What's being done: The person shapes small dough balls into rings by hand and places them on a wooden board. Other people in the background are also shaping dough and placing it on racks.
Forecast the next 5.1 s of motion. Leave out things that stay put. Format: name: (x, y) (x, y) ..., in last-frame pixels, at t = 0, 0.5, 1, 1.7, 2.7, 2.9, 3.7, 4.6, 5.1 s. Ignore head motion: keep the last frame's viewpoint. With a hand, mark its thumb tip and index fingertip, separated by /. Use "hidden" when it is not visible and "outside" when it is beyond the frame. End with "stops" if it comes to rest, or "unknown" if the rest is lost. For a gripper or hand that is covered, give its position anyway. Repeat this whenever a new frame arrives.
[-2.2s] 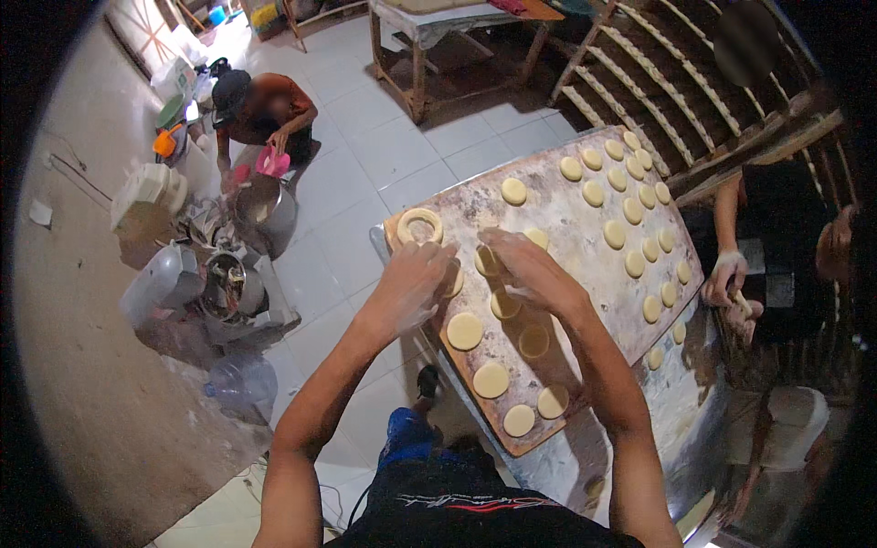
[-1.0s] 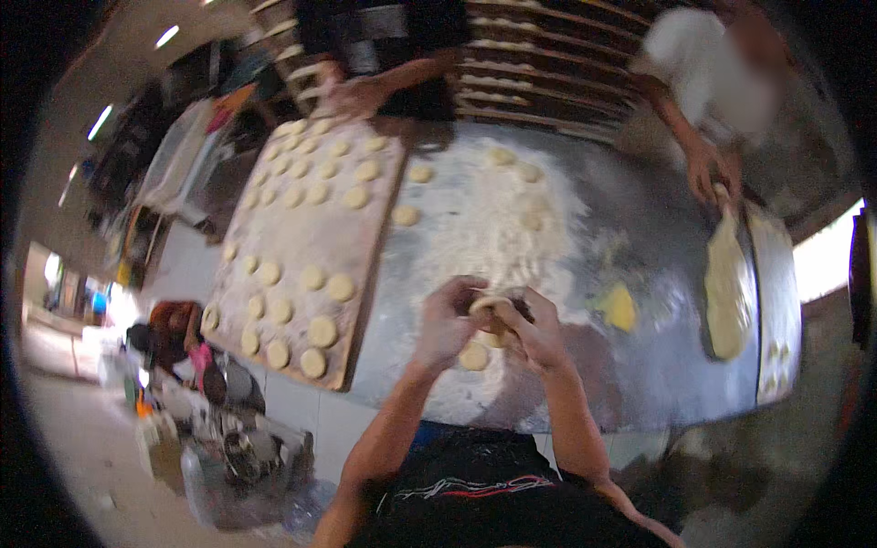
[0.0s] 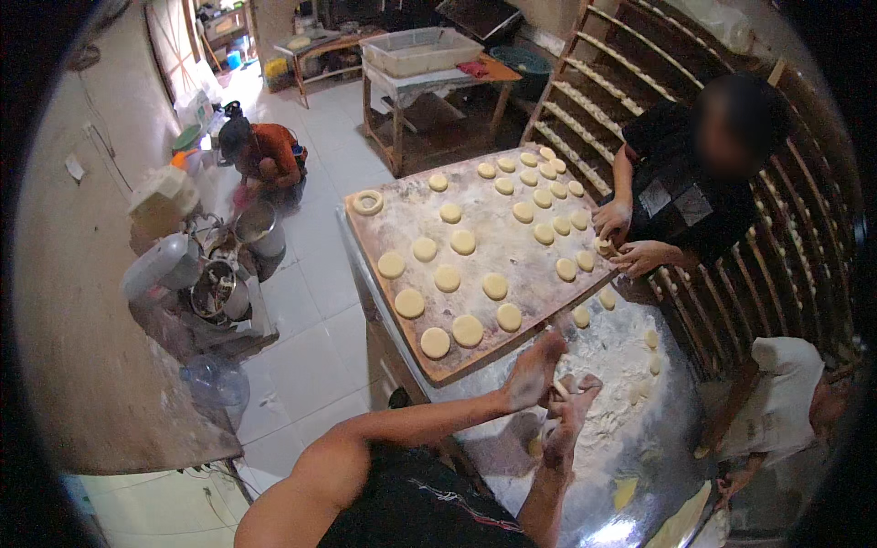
pale dough piece: (560, 389) (566, 407) (510, 339) (436, 251) (396, 191) (406, 193) stops
pale dough piece: (391, 264) (391, 264) (391, 264) (391, 264) (391, 264) (391, 264) (391, 264) (580, 406) (594, 439)
pale dough piece: (449, 212) (449, 212) (449, 212) (449, 212) (449, 212) (449, 212) (451, 214) (549, 460) (561, 457)
left hand: (555, 347)/(552, 320) (560, 372)/(562, 342) (525, 326)/(526, 292) (429, 221)/(430, 202) (384, 156)/(384, 148) (398, 177)/(398, 171) (399, 213)/(406, 200) (571, 401)/(575, 389) (589, 443)/(596, 424)
right hand: (560, 400)/(579, 380) (567, 421)/(585, 393) (528, 371)/(544, 342) (445, 253)/(451, 247) (414, 173)/(424, 156) (457, 176)/(474, 161) (458, 206)/(463, 199) (537, 459)/(551, 453) (600, 446)/(597, 443)

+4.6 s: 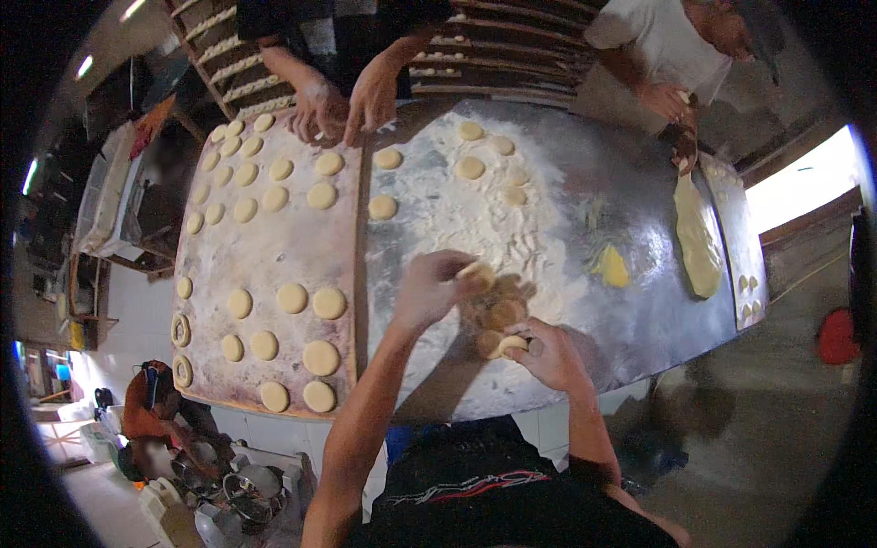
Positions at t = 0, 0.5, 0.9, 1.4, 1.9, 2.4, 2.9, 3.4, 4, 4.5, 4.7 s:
pale dough piece: (476, 277) (522, 294) (486, 294) (414, 285) (455, 316) (446, 327) (353, 369) (278, 400) (226, 400) (212, 400) (210, 395)
left hand: (464, 284)/(454, 267) (523, 299)/(508, 276) (482, 292)/(436, 234) (377, 272)/(353, 260) (408, 297)/(374, 276) (399, 318)/(363, 298) (349, 407)/(320, 389) (250, 390)/(236, 379) (206, 390)/(182, 389) (200, 392)/(186, 390) (199, 389)/(186, 381)
right hand: (504, 354)/(509, 331) (534, 295)/(530, 289) (487, 301)/(493, 279) (422, 302)/(432, 260) (471, 331)/(453, 281) (472, 349)/(444, 310) (409, 411)/(371, 366) (298, 405)/(279, 376) (238, 393)/(229, 376) (216, 386)/(210, 374) (210, 383)/(206, 373)

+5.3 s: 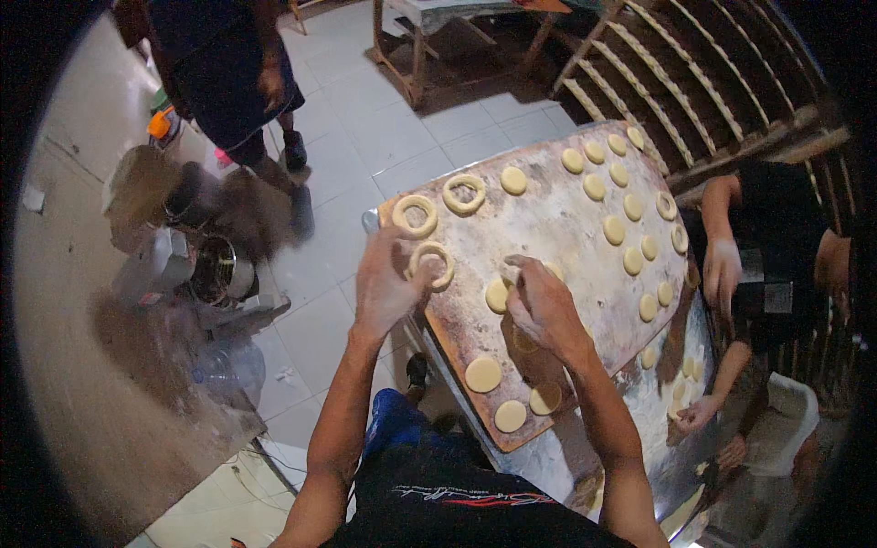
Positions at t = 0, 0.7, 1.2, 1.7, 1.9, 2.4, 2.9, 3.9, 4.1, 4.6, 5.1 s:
pale dough piece: (500, 295) (614, 459) (626, 473) (636, 486) (633, 480) (624, 464) (610, 485) (579, 480) (573, 479) (557, 446) (524, 341)
left hand: (426, 261)/(403, 236) (604, 437)/(607, 418) (628, 476)/(627, 467) (638, 467)/(679, 438) (638, 459)/(675, 419) (616, 470)/(643, 431) (616, 453)/(624, 428) (603, 466)/(621, 437) (599, 463)/(598, 449) (573, 432)/(588, 408) (511, 289)/(516, 252)
right hand: (517, 295)/(518, 265) (612, 455)/(633, 445) (630, 490)/(635, 485) (634, 478)/(648, 482) (632, 450)/(644, 447) (624, 454)/(645, 454) (610, 501)/(631, 478) (587, 476)/(591, 463) (591, 480)/(593, 472) (572, 439)/(576, 422) (510, 294)/(518, 271)

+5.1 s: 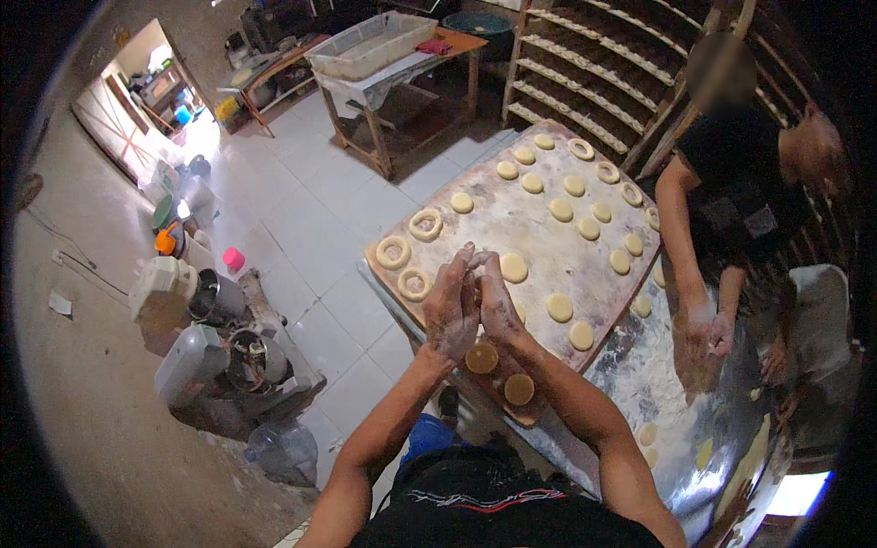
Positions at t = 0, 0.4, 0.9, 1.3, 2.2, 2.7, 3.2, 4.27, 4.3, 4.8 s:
pale dough piece: (504, 319) (451, 255) stops
pale dough piece: (481, 358) (481, 358) (482, 358) (487, 369) (672, 421) (663, 393) (645, 409) (612, 436) (612, 435) (563, 415)
pale dough piece: (513, 267) (513, 267) (509, 267) (521, 280) (642, 444) hidden hidden hidden hidden hidden
left hand: (463, 270)/(458, 244) (436, 222)/(427, 205) (476, 351)/(488, 316) (482, 373)/(480, 359) (665, 425)/(675, 402) (650, 396)/(671, 349) (637, 362)/(626, 332) (601, 403)/(601, 371) (603, 405)/(605, 375) (548, 382)/(539, 350)
right hand: (473, 280)/(476, 263) (521, 234)/(536, 211) (522, 269)/(517, 247) (518, 305)/(518, 276) (672, 423)/(668, 416) (661, 402)/(679, 389) (643, 423)/(660, 391) (616, 430)/(619, 410) (611, 430)/(613, 410) (576, 407)/(570, 370)

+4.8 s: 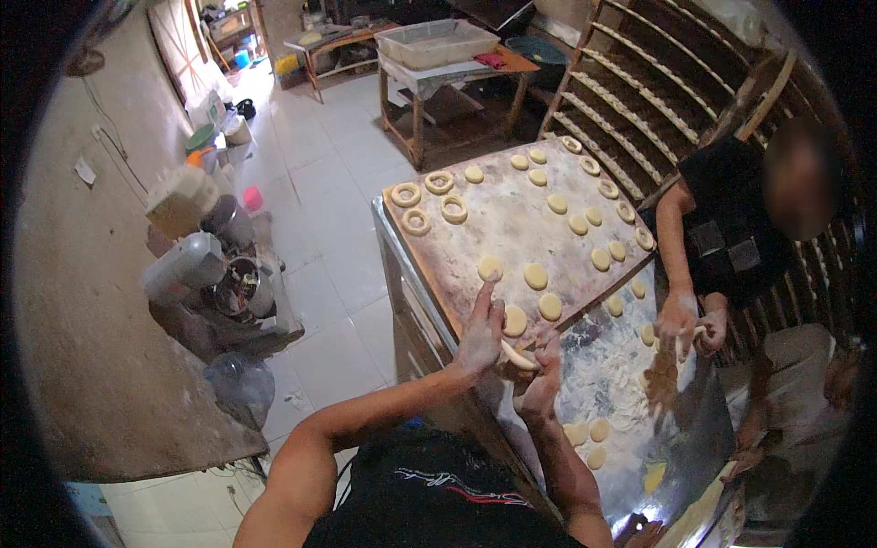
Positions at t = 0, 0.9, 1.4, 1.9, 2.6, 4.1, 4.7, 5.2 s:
pale dough piece: (518, 356) (434, 246) stops
pale dough piece: (489, 269) (489, 269) (490, 270) (607, 384) (617, 405) (592, 411) (558, 373) (512, 300)
left hand: (510, 323)/(508, 290) (420, 224)/(417, 213) (429, 243)/(414, 217) (577, 359)/(580, 342) (613, 413)/(625, 389) (590, 380)/(596, 353) (549, 345)/(556, 328) (504, 267)/(505, 235)
right hand: (532, 355)/(533, 325) (447, 231)/(457, 215) (496, 272)/(508, 265) (602, 385)/(626, 374) (616, 414)/(624, 404) (621, 402)/(604, 398) (580, 355)/(558, 350) (498, 288)/(500, 284)

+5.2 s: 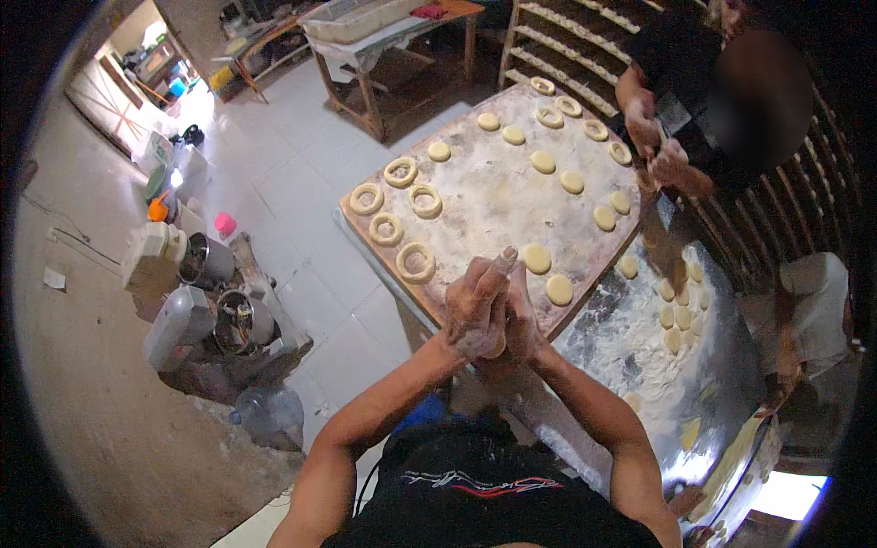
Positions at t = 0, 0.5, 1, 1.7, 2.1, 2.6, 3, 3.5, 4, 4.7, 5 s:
pale dough piece: (515, 298) (455, 234) (461, 244) (454, 240) stops
pale dough piece: (489, 341) (489, 341) (489, 341) (510, 367) (639, 372) (649, 403) (640, 365) (630, 377) (599, 377) (548, 374) hidden
pale dough piece: (518, 318) (518, 318) (518, 318) (585, 381) (645, 429) hidden hidden hidden hidden hidden hidden
left hand: (498, 276)/(491, 238) (447, 209)/(442, 189) (473, 260)/(473, 230) (521, 367)/(519, 347) (636, 374)/(636, 361) (645, 407)/(651, 378) (633, 364)/(648, 319) (621, 345)/(617, 313) (619, 385)/(629, 356) (533, 354)/(530, 345) (487, 337)/(476, 306)
right hand: (496, 294)/(497, 286) (461, 223)/(471, 206) (559, 305)/(570, 286) (582, 391)/(593, 373) (651, 424)/(666, 418) (649, 405)/(652, 394) (637, 369)/(653, 362) (635, 393)/(644, 360) (638, 389)/(617, 381) (544, 372)/(544, 354) (499, 334)/(502, 332)

